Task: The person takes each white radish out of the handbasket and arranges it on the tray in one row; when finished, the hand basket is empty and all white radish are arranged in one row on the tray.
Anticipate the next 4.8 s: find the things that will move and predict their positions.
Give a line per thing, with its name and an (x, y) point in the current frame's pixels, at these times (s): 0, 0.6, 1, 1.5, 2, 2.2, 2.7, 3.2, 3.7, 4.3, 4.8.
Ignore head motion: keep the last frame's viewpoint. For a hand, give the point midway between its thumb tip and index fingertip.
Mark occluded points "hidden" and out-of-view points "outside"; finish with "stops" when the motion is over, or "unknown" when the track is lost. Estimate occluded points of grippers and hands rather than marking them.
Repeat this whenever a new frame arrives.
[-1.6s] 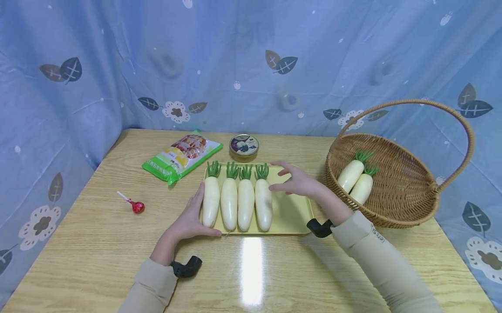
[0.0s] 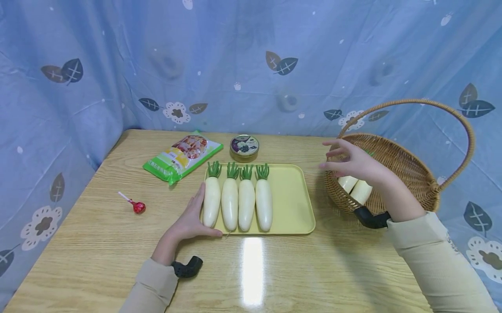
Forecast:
white radish with green top: (361, 191) (361, 191) (361, 191) (361, 191) (361, 191) (361, 191) (361, 191) (364, 192) (368, 189) (370, 183) (368, 176)
right hand: (324, 152) (354, 146) (363, 151) (369, 163) (371, 173) (369, 176) (365, 177) (363, 178) (367, 176) (369, 170) (368, 160)

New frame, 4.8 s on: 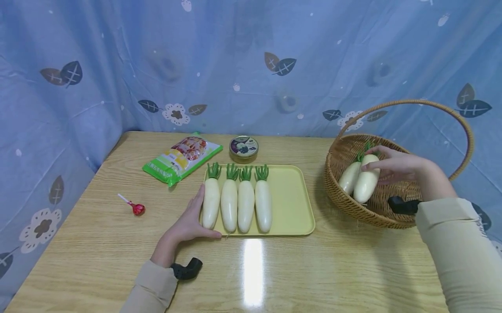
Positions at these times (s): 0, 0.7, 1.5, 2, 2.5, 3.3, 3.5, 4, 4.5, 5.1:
white radish with green top: (367, 177) (367, 175) (348, 184) (330, 188) (316, 193) (293, 201) (290, 202) (281, 202) (278, 203) (276, 204)
right hand: (367, 160) (366, 157) (345, 165) (327, 169) (312, 174) (288, 185) (284, 186) (276, 188) (273, 188) (268, 187)

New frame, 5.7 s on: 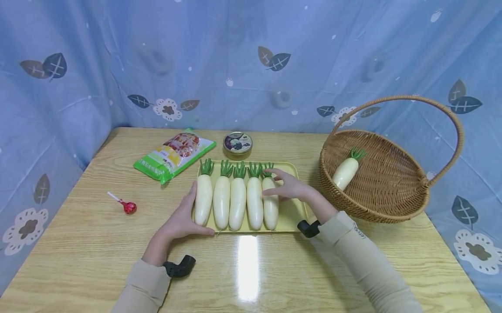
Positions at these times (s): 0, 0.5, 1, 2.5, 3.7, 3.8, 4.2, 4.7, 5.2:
right hand: (265, 181) (270, 176) (282, 166) (340, 140) (350, 157) (350, 157) (347, 163) stops

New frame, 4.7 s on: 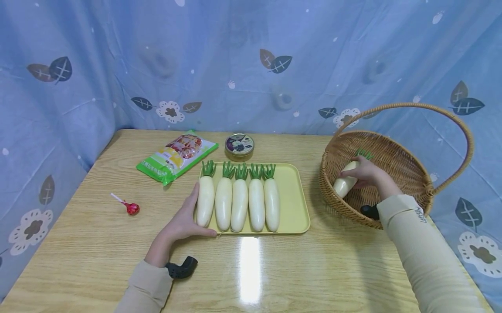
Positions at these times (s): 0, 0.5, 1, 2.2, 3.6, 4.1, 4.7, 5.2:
white radish with green top: (347, 178) (349, 175) (351, 171) (358, 168) (334, 183) (316, 191) (300, 198) (295, 201)
right hand: (349, 166) (349, 162) (352, 158) (357, 149) (329, 164) (311, 173) (296, 181) (290, 185)

